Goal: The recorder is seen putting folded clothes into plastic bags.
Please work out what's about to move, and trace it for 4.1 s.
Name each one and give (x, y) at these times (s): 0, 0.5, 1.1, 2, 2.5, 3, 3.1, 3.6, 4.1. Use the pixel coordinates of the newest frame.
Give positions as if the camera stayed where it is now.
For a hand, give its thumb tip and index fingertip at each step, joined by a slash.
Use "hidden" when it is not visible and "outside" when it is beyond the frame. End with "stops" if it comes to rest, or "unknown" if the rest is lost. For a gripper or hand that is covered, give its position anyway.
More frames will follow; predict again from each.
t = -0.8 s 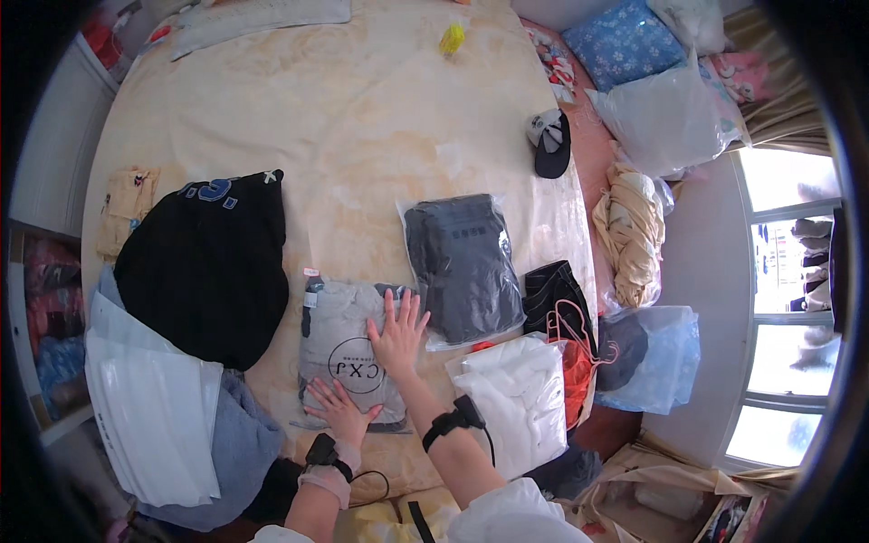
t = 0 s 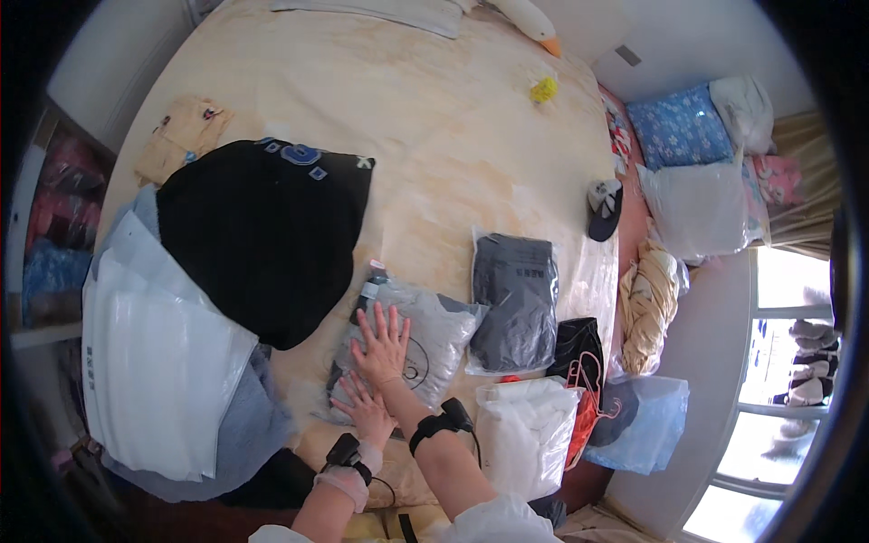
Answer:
gray garment in clear CXJ plastic bag: (405, 356) (409, 345) (407, 347) (404, 350) (404, 346) (401, 349) (397, 351) (405, 343) (528, 304)
left hand: (396, 409)/(370, 376) (407, 403)/(380, 370) (367, 430)/(350, 397) (363, 418)/(364, 415) (324, 403)/(325, 403) (319, 396)/(315, 389) (329, 389)/(316, 376) (360, 392)/(347, 384) (497, 352)/(476, 332)
right hand: (354, 342)/(360, 310) (403, 376)/(412, 351) unknown

